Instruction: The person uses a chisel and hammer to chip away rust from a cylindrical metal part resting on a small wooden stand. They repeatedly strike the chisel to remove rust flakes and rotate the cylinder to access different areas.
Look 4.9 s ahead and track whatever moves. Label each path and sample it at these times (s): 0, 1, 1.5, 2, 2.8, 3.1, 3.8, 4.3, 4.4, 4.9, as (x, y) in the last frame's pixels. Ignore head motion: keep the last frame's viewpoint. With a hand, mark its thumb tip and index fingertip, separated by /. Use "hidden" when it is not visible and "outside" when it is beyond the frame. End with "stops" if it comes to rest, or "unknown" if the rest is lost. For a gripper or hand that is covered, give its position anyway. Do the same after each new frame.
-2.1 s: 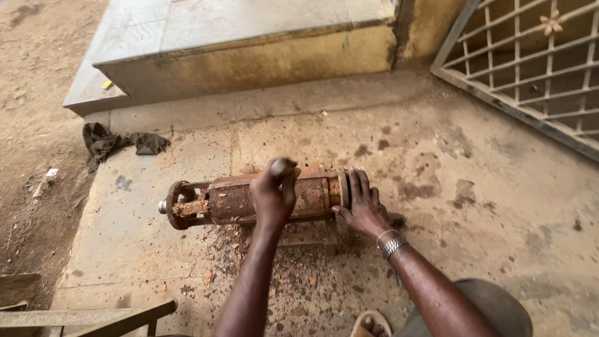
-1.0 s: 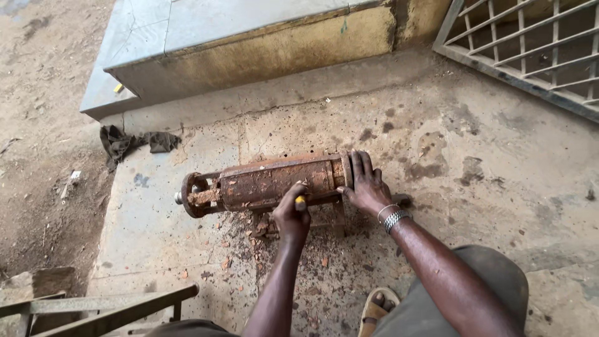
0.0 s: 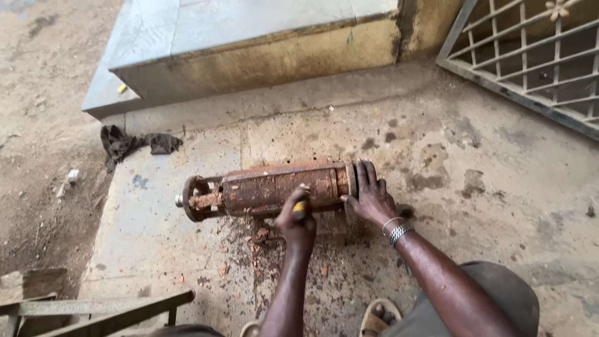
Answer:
yellow-handled chisel: (301, 203) (308, 223) (309, 188) (314, 184) (321, 188) (332, 187) (293, 190) (357, 180) (384, 167) (378, 181)
left hand: (307, 198)/(306, 194) (317, 211)/(319, 209) (317, 183)/(319, 179) (315, 180)/(319, 175) (330, 181)/(331, 173) (335, 184)/(334, 173) (308, 198)/(305, 198) (303, 207)/(292, 176) (294, 206)/(284, 170) (284, 204)/(292, 173)
right hand: (338, 196)/(359, 155) (341, 199)/(359, 159) (334, 200)/(354, 157) (334, 199)/(355, 158) (336, 202)/(355, 163) (344, 203)/(352, 165) (326, 215)/(328, 191) (347, 184)/(349, 179) (380, 168)/(379, 164) (367, 173)/(372, 169)

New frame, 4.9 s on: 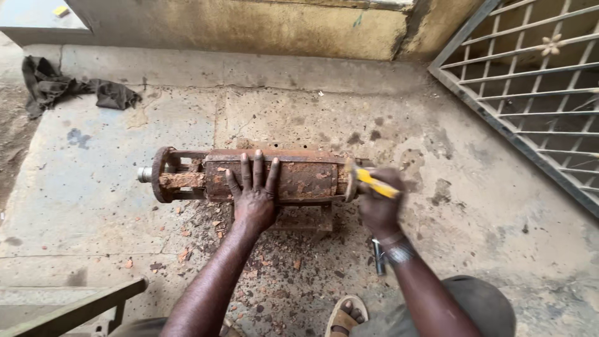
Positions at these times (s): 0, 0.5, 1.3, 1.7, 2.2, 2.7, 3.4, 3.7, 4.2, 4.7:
yellow-handled chisel: (373, 182) (377, 165) (364, 175) (378, 166) (371, 177) (363, 177) (387, 173) (378, 176) (356, 201) (342, 205)
left hand: (262, 190)/(276, 158) (261, 189)/(278, 156) (266, 186)/(279, 156) (264, 185)/(281, 154) (264, 192)/(282, 155) (261, 192)/(281, 155) (278, 188)/(276, 156) (279, 188)/(275, 155) (259, 186)/(275, 155) (265, 196)/(273, 158)
right hand: (363, 172)/(367, 169) (360, 166)/(365, 162) (362, 171)/(366, 167) (371, 163)/(370, 162) (368, 173)/(365, 174) (371, 171)/(369, 169) (383, 168)/(377, 171) (379, 173)/(374, 176) (355, 203)/(354, 203) (339, 223)/(341, 226)

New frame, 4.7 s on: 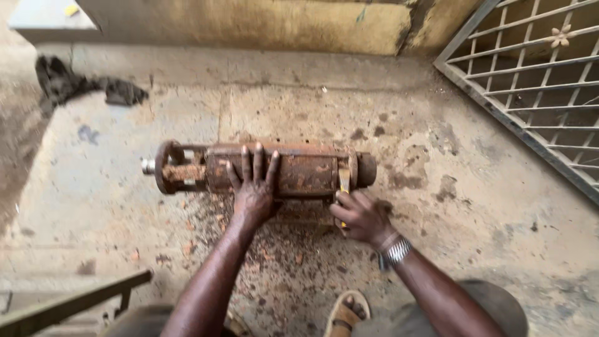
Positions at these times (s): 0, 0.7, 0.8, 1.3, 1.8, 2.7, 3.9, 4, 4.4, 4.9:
yellow-handled chisel: (343, 198) (331, 233) (332, 219) (323, 230) (324, 218) (322, 213) (339, 186) (332, 189) (334, 184) (343, 179)
left hand: (267, 190)/(275, 151) (273, 196)/(275, 152) (272, 198)/(276, 151) (270, 190)/(281, 151) (252, 182)/(268, 143) (227, 184)/(238, 144) (238, 171)/(221, 136) (259, 188)/(222, 142) (260, 188)/(223, 141) (260, 188)/(219, 146)
right hand: (340, 217)/(342, 220) (328, 216)/(335, 221) (324, 219)/(332, 224) (322, 226)/(332, 229) (318, 221)/(324, 224) (320, 216)/(321, 214) (327, 184)/(333, 187) (325, 184)/(331, 187) (329, 177)/(334, 180) (334, 171)/(340, 176)

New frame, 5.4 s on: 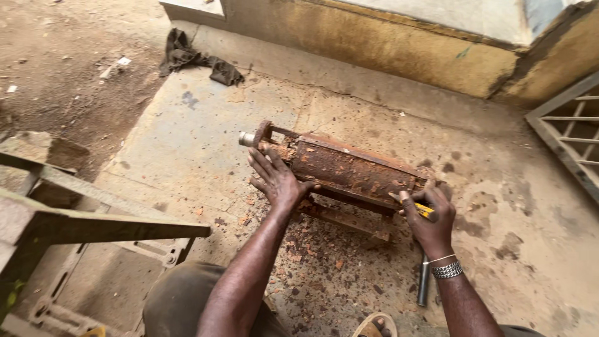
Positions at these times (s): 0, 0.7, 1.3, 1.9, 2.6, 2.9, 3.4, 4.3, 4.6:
yellow-handled chisel: (415, 206) (424, 202) (417, 206) (357, 213) (336, 233) (332, 237) (343, 219) (368, 236) (359, 237)
left hand: (315, 184)/(262, 149) (325, 186)/(280, 164) (321, 192)/(294, 138) (311, 180)/(304, 137) (305, 173)/(306, 139) (291, 168)/(306, 136) (310, 182)/(303, 141) (290, 164)/(300, 135) (293, 168)/(299, 137)
right hand: (407, 193)/(413, 199) (416, 191)/(413, 195) (404, 203)/(405, 201) (349, 214)/(352, 211) (332, 227)/(337, 225) (331, 226)/(339, 226) (338, 212)/(344, 216) (362, 223)/(369, 224) (354, 225)/(364, 226)

